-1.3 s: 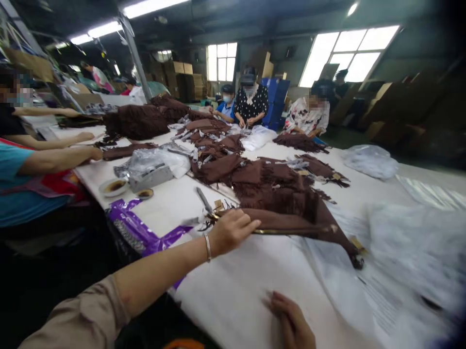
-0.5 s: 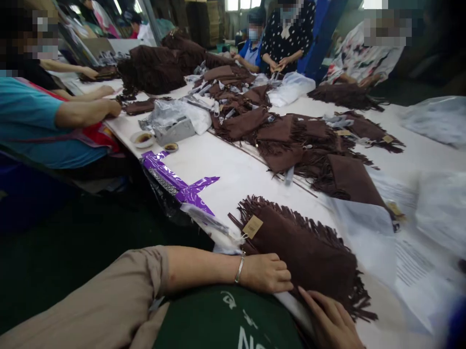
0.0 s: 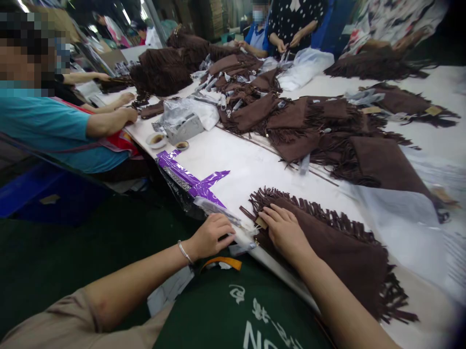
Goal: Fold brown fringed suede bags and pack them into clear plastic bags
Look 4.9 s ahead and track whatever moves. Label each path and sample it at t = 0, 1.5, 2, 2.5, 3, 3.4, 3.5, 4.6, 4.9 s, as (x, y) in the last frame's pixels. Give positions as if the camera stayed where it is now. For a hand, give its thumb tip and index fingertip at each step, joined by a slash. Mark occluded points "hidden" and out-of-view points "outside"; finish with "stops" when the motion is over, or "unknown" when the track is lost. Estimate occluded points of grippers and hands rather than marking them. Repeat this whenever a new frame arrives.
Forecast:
brown fringed suede bag: (328, 254) (329, 258) (331, 263) (326, 254) (324, 254) (332, 255) (330, 251) (339, 265) (316, 249)
left hand: (235, 237)/(236, 234) (249, 268)/(245, 273) (285, 269)/(282, 275) (248, 230)/(261, 250) (257, 194)/(276, 198) (303, 246)/(307, 226) (307, 252)/(314, 231) (343, 316)/(372, 324) (352, 333)/(369, 340)
right hand: (273, 226)/(261, 217) (295, 242)/(282, 228) (275, 269)/(282, 233) (296, 255)/(280, 232) (299, 262)/(280, 235) (302, 273)/(303, 247) (332, 286)/(330, 260) outside/(435, 285) (352, 272)/(363, 252)

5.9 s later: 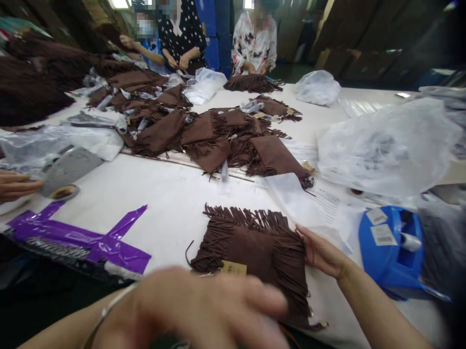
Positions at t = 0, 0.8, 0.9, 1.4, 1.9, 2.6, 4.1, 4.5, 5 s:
brown fringed suede bag: (251, 264) (259, 252) (259, 250) (260, 252) (252, 284) (279, 291) stops
clear plastic bag with barcode: (297, 201) (297, 201) (297, 201) (297, 201) (297, 201) (297, 201) (340, 224) (330, 220) (346, 202)
left hand: (188, 236)/(210, 236) (240, 200)/(249, 209) (244, 197)/(254, 206) (228, 283)/(240, 279) (179, 255)/(186, 250) (247, 286)/(254, 280) (326, 224)/(314, 219) (335, 225)/(313, 217) (323, 148)/(315, 151)
right hand: (297, 229)/(282, 234) (271, 215)/(259, 218) (272, 213)/(259, 213) (270, 319)/(252, 290) (232, 235)/(228, 216) (345, 290)/(334, 274) (332, 238)/(321, 225) (343, 226)/(327, 227) (377, 254)/(359, 251)

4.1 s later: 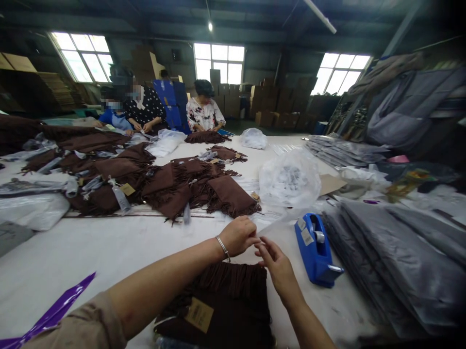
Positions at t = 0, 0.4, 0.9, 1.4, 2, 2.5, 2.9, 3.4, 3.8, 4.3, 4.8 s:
clear plastic bag with barcode: (278, 238) (271, 237) (275, 220) (268, 232) (258, 209) (275, 207) (274, 205) (267, 204) (267, 202) (243, 208) (241, 220)
left hand: (259, 241)/(252, 238) (261, 239)/(249, 238) (238, 190)/(236, 192) (249, 205)/(249, 204) (268, 224)/(273, 216) (266, 226)/(272, 220) (271, 219)/(274, 218) (263, 207)/(261, 213) (247, 195)/(247, 202) (208, 171)/(209, 177) (213, 175)/(215, 180)
right hand: (262, 250)/(259, 242) (266, 239)/(262, 243) (287, 252)/(282, 255) (314, 240)/(334, 227) (287, 228)/(293, 219) (280, 226)/(277, 222) (283, 225)/(280, 221) (274, 226)/(272, 221) (274, 227)/(274, 224) (408, 343)/(408, 347) outside/(374, 337)

